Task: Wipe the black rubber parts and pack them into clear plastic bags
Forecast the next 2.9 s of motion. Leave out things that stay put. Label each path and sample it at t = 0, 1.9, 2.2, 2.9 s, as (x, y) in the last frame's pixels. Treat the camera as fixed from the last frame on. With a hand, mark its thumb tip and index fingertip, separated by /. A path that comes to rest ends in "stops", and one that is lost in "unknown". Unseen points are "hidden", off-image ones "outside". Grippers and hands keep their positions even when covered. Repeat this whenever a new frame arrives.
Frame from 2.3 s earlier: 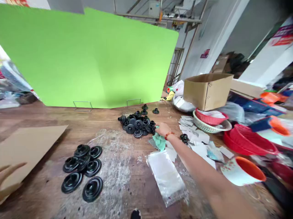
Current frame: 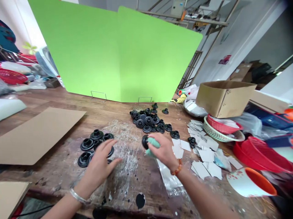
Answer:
green cloth: (152, 145) (147, 161) (151, 158) (147, 161)
black rubber part: (146, 142) (139, 149) (139, 149) (134, 153)
small black rubber pieces: (192, 142) (192, 142) (179, 143) (141, 149)
left hand: (119, 156)/(118, 141) (136, 152)/(135, 145) (143, 149)/(142, 145) (138, 152)/(137, 149)
right hand: (151, 144)/(148, 139) (140, 155)/(139, 148) (182, 135)/(184, 134) (144, 152)/(141, 142)

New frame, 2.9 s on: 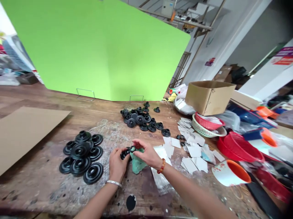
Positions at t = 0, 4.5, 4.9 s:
green cloth: (138, 161) (132, 156) (136, 133)
black rubber part: (125, 154) (72, 139) hidden
left hand: (129, 153)/(127, 149) (82, 136)/(76, 132) (78, 136)/(73, 132)
right hand: (135, 152)/(131, 143) (135, 161)/(132, 151) (134, 131)/(135, 124)

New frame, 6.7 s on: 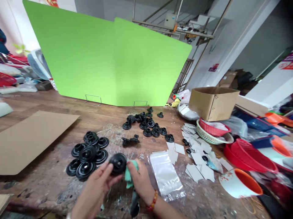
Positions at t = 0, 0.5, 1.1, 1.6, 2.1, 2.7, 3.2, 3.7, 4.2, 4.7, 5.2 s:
green cloth: (131, 175) (145, 163) (145, 167) stops
black rubber part: (118, 164) (54, 163) (48, 158) stops
black rubber part: hidden (76, 167) (76, 167) (76, 167) (76, 167) (76, 167) (76, 167) (76, 167) (76, 164) (78, 163) (75, 160)
black rubber part: hidden (90, 137) (86, 138) (80, 134) (77, 132) stops
black rubber part: hidden (102, 143) (102, 143) (102, 143) (102, 142) (100, 134) stops
black rubber part: hidden (88, 154) (88, 154) (88, 154) (88, 154) (88, 154) (91, 145) (93, 129) stops
left hand: (116, 161)/(117, 159) (60, 159)/(60, 156) (77, 150)/(88, 133) (76, 140)/(85, 131) (100, 141)/(103, 134) (96, 132)/(94, 132) (89, 143)/(92, 140) (95, 128)/(94, 124) (72, 168)/(77, 160) (78, 165)/(83, 157) (76, 161)/(84, 148)
right hand: (128, 163)/(130, 172) (135, 173)/(128, 168) (134, 196)/(127, 199) (135, 195)/(127, 196) stops

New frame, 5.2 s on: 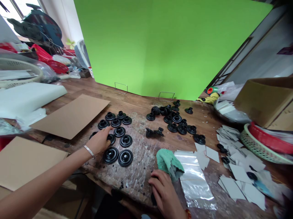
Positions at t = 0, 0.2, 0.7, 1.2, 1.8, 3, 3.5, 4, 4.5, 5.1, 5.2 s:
green cloth: (169, 162) (169, 162) (169, 162) (169, 162) (169, 162) (169, 162) (169, 162) (169, 162) (169, 162) (167, 156) (172, 153)
black rubber part: (125, 158) (125, 158) (125, 158) (125, 158) (125, 158) (125, 158) (125, 158) (125, 158) (129, 151) hidden hidden
black rubber part: (111, 155) (111, 155) (111, 155) (111, 155) (111, 155) (111, 155) (116, 153) (120, 139) (115, 140) stops
left hand: (108, 140)/(113, 129) (110, 141)/(114, 131) (100, 125)/(100, 116) (110, 120)/(111, 116) (124, 118)/(123, 111) (106, 158)/(112, 146) (116, 153)/(118, 150) (120, 143)/(127, 143) (128, 152)/(132, 152) (152, 134)/(154, 133) (153, 136)/(152, 138)
right hand: (157, 186)/(149, 183) (158, 187)/(149, 184) (158, 187)/(149, 184) (158, 185)/(150, 183) (158, 186)/(149, 183) (157, 186)/(149, 183) (157, 186)/(149, 184) (158, 187)/(149, 184) (155, 188)/(149, 186) (174, 162)/(166, 153) (179, 155)/(173, 146)

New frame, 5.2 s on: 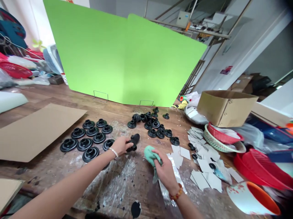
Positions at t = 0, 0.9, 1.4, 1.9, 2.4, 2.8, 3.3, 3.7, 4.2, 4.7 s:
green cloth: (152, 158) (140, 167) (145, 168) (144, 151) (134, 165) (151, 141) (136, 157) (140, 162) (141, 157) (145, 143)
black rubber part: (133, 142) (130, 146) (104, 125) hidden hidden hidden hidden hidden hidden hidden
black rubber part: (137, 139) (137, 139) (137, 139) (136, 146) (122, 139) (96, 144) hidden hidden hidden hidden
black rubber part: hidden hidden hidden hidden (154, 133) (152, 130) (131, 147) (137, 158) (103, 127) (92, 129)
left hand: (133, 144)/(133, 147) (129, 142)/(129, 144) (109, 128)/(107, 120) (145, 144)/(144, 147) (118, 139)/(117, 140) (95, 141)/(93, 141) (134, 145)/(133, 148) (142, 156)/(143, 157) (102, 127)/(100, 124) (89, 129)/(90, 127)
right hand: (156, 160)/(152, 152) (142, 151)/(139, 157) (144, 153)/(142, 155) (147, 148)/(146, 141) (134, 151)/(135, 152) (150, 135)/(148, 130) (136, 155)/(133, 143) (140, 142)/(136, 144) (137, 146)/(137, 150) (139, 122)/(139, 116)

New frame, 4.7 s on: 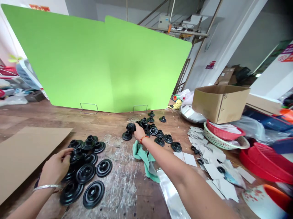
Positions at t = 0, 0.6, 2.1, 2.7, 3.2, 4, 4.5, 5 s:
green cloth: (145, 159) (145, 159) (145, 159) (131, 182) (141, 209) (158, 169) (134, 189) (136, 187)
black rubber part: (131, 128) (130, 128) (99, 185) (118, 185) (128, 186) (89, 146) hidden hidden
black rubber part: (159, 141) (160, 141) (127, 182) hidden hidden (128, 185) (129, 195) (127, 156)
left hand: (73, 154)/(74, 151) (130, 129)/(129, 122) (106, 183)/(102, 175) (126, 190)/(121, 173) (136, 194)/(131, 172) (110, 159)/(110, 147) (139, 194)/(143, 189) (132, 159)/(128, 153)
right hand: (135, 132)/(133, 125) (166, 144)/(162, 142) (125, 199)/(123, 184) (129, 171)/(125, 163) (136, 174)/(132, 171) (161, 154)/(163, 153) (133, 200)/(132, 190) (136, 180)/(134, 175)

